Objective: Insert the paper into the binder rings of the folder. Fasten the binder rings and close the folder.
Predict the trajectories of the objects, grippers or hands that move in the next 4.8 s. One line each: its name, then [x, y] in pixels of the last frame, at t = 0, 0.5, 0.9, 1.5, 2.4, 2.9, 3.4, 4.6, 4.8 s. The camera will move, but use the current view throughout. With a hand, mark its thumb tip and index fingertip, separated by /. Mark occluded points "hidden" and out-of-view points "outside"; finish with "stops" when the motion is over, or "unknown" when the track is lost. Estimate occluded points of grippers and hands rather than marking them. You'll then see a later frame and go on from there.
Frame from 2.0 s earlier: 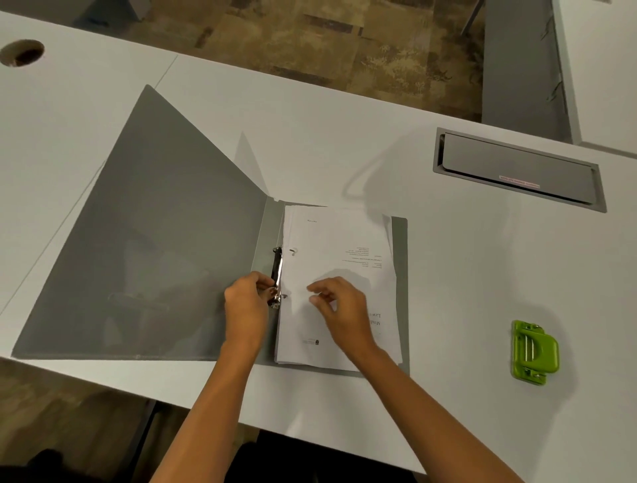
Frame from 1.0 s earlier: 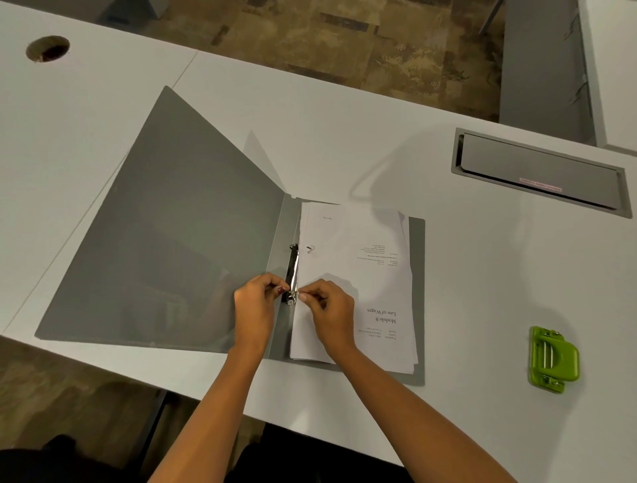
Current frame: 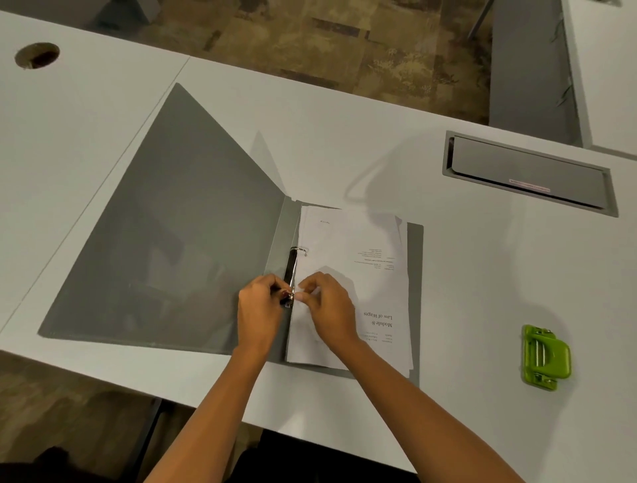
stack of printed white paper: [351, 289] [351, 289] [351, 289] [352, 293] [356, 299] [355, 299] [361, 299] [356, 297] [357, 297]
left hand: [277, 291]/[286, 288] [369, 304]/[361, 276] [371, 312]/[362, 279] [366, 310]/[363, 279] [365, 259]/[349, 246] [346, 253]/[339, 245] [357, 255]/[336, 216] [352, 249]/[337, 204] [353, 250]/[336, 207]
right hand: [299, 291]/[301, 289] [378, 258]/[389, 236] [385, 263]/[409, 246] [401, 262]/[408, 267] [388, 256]/[371, 252] [394, 305]/[415, 307] [408, 298]/[415, 304] [386, 301]/[408, 303] [400, 301]/[403, 309]

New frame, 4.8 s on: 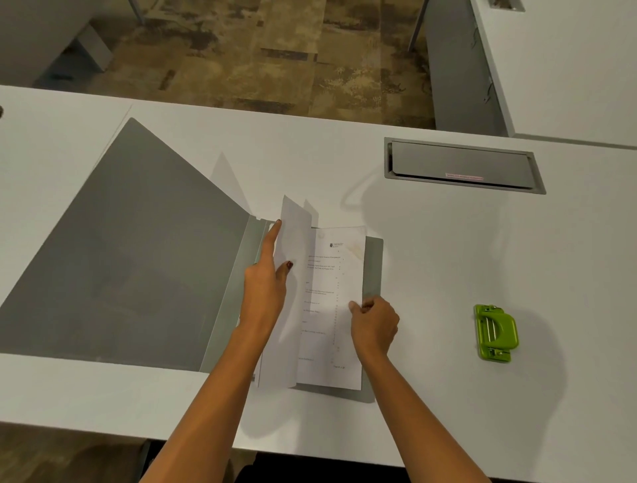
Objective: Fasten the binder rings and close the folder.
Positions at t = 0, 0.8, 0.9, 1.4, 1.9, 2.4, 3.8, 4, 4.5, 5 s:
stack of printed white paper: [309, 303] [308, 305] [307, 306] [303, 304] [294, 302] [269, 296] [306, 304] stops
left hand: [296, 259]/[275, 222] [311, 258]/[305, 247] [318, 259]/[300, 244] [283, 260]/[276, 218] [266, 255]/[271, 221] [270, 239]/[280, 236] [227, 299]/[240, 286] [229, 309]/[242, 299] [237, 305]/[244, 305] [241, 293]/[238, 294]
right hand: [355, 300]/[360, 308] [332, 285]/[327, 283] [319, 289]/[312, 281] [336, 311]/[362, 301] [337, 292]/[342, 296] [281, 276]/[285, 271] [328, 307]/[331, 290] [283, 313]/[279, 305] [255, 310]/[254, 306] [266, 296]/[262, 297]

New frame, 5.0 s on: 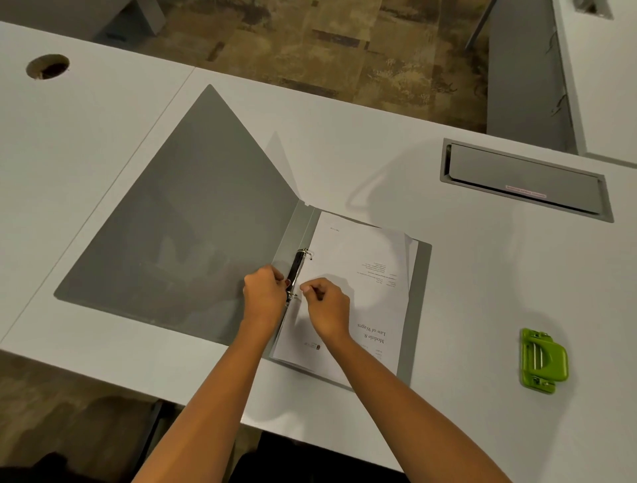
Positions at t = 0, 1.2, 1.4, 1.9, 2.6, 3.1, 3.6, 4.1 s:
left hand: [283, 278]/[279, 278] [297, 283]/[299, 277] [300, 290]/[293, 274] [291, 303]/[290, 289] [298, 302]/[291, 280] [309, 300]/[289, 273] [292, 286]/[287, 275] [298, 284]/[288, 271]
right hand: [308, 285]/[303, 285] [316, 285]/[313, 282] [317, 282]/[319, 270] [297, 283]/[312, 252] [294, 281]/[309, 249] [338, 291]/[351, 260] [377, 321]/[409, 321] [400, 302]/[405, 308]

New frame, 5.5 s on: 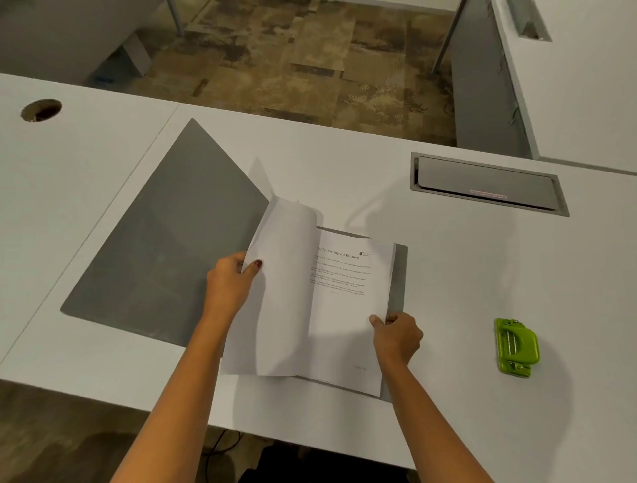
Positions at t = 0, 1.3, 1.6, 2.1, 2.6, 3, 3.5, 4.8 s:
left hand: [258, 258]/[257, 258] [272, 257]/[270, 244] [270, 252]/[259, 212] [272, 251]/[265, 211] [272, 258]/[283, 248] [287, 254]/[278, 258] [255, 255]/[231, 219] [288, 259]/[298, 243]
right hand: [373, 316]/[382, 323] [288, 287]/[279, 281] [376, 324]/[395, 316] [383, 309]/[385, 313] [360, 298]/[366, 296] [267, 288]/[275, 281] [372, 325]/[398, 320] [323, 274]/[352, 271]

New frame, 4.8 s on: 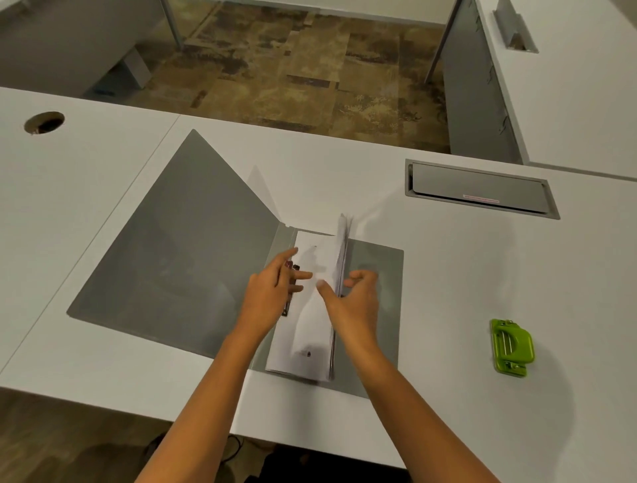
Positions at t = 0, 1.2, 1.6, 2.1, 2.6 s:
grey ring binder folder: [249, 283] [254, 291] [271, 294] [333, 302] [332, 306]
stack of printed white paper: [318, 303] [330, 310] [330, 310] hidden hidden
left hand: [287, 262]/[297, 248] [203, 233]/[152, 200] [239, 222]/[235, 225] [324, 309]/[323, 278] [337, 331]/[324, 294]
right hand: [321, 277]/[349, 274] [325, 339]/[346, 309] [332, 334]/[346, 307] [410, 286]/[391, 282] [360, 323]/[382, 298]

